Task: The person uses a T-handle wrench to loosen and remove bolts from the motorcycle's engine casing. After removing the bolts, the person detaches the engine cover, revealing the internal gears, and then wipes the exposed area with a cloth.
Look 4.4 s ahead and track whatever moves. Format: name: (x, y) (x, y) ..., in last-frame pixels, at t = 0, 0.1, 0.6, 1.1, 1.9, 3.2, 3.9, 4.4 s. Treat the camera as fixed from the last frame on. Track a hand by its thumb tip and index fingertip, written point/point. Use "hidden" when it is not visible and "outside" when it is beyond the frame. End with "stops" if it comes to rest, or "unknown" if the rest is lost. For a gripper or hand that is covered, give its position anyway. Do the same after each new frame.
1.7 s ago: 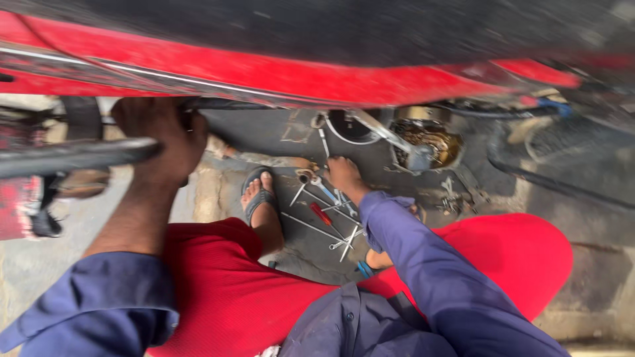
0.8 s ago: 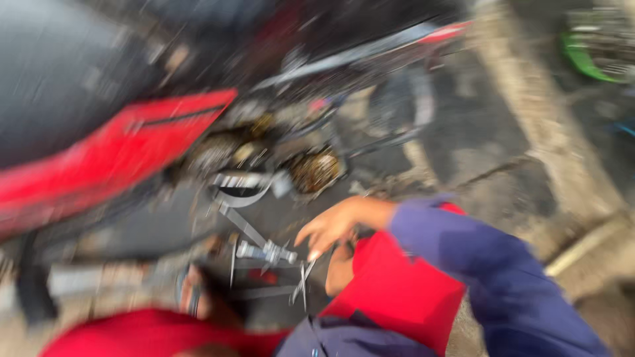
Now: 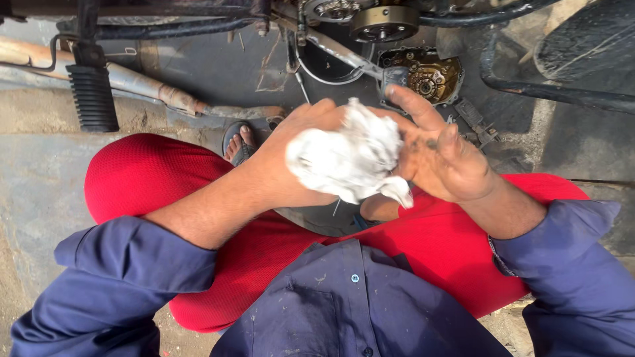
white cloth rag: (347, 154) (367, 158) (399, 129) (382, 159) (348, 156) (329, 139) (342, 159) (340, 147)
left hand: (358, 176)/(374, 144) (356, 177)/(368, 138) (348, 152)/(382, 109) (370, 165)/(386, 118) (344, 205)/(370, 192) (316, 150)/(335, 102) (330, 132)/(336, 116) (322, 143)/(321, 109)
right hand: (455, 124)/(385, 94) (454, 107)/(381, 95) (396, 121)/(373, 106) (370, 148)/(370, 143) (368, 184)/(352, 149) (366, 165)/(358, 142) (379, 148)/(380, 134) (365, 162)/(361, 122)

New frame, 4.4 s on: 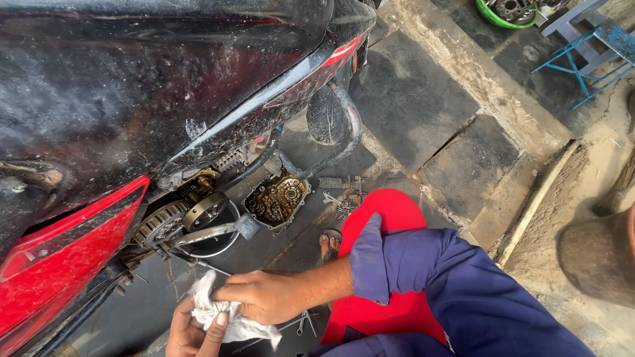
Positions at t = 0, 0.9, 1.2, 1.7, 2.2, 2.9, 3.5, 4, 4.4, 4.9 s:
white cloth rag: (226, 312) (221, 309) (231, 323) (185, 315) (190, 319) (226, 311) (260, 352) outside outside outside
left hand: (219, 318)/(202, 297) (201, 316)/(196, 294) (232, 335)/(221, 305) (195, 291)/(177, 274) (196, 325)/(189, 310) (227, 317)/(224, 309) outside/(244, 348) outside (204, 348)/(191, 332) (199, 349)/(186, 337)
right hand: (232, 317)/(209, 298) (245, 312)/(217, 306) (248, 319)/(211, 325) (234, 205)/(229, 198) (204, 211)/(197, 187) (221, 215)/(213, 186) (258, 337)/(250, 343) (283, 306)/(279, 305) (259, 297)/(252, 287) (279, 291)/(280, 292)

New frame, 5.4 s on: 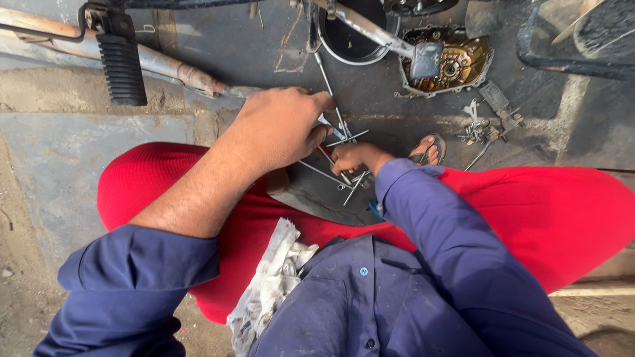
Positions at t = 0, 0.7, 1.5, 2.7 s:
steel T-handle socket wrench: (342, 124) (366, 101) (365, 102) (377, 93)
left hand: (324, 134)/(326, 106) (370, 171)/(364, 169) (390, 178)/(394, 162) (402, 155)/(379, 137)
right hand: (332, 175)/(335, 173) (468, 50)/(423, 65) (390, 58)/(380, 63) (394, 63)/(381, 64)

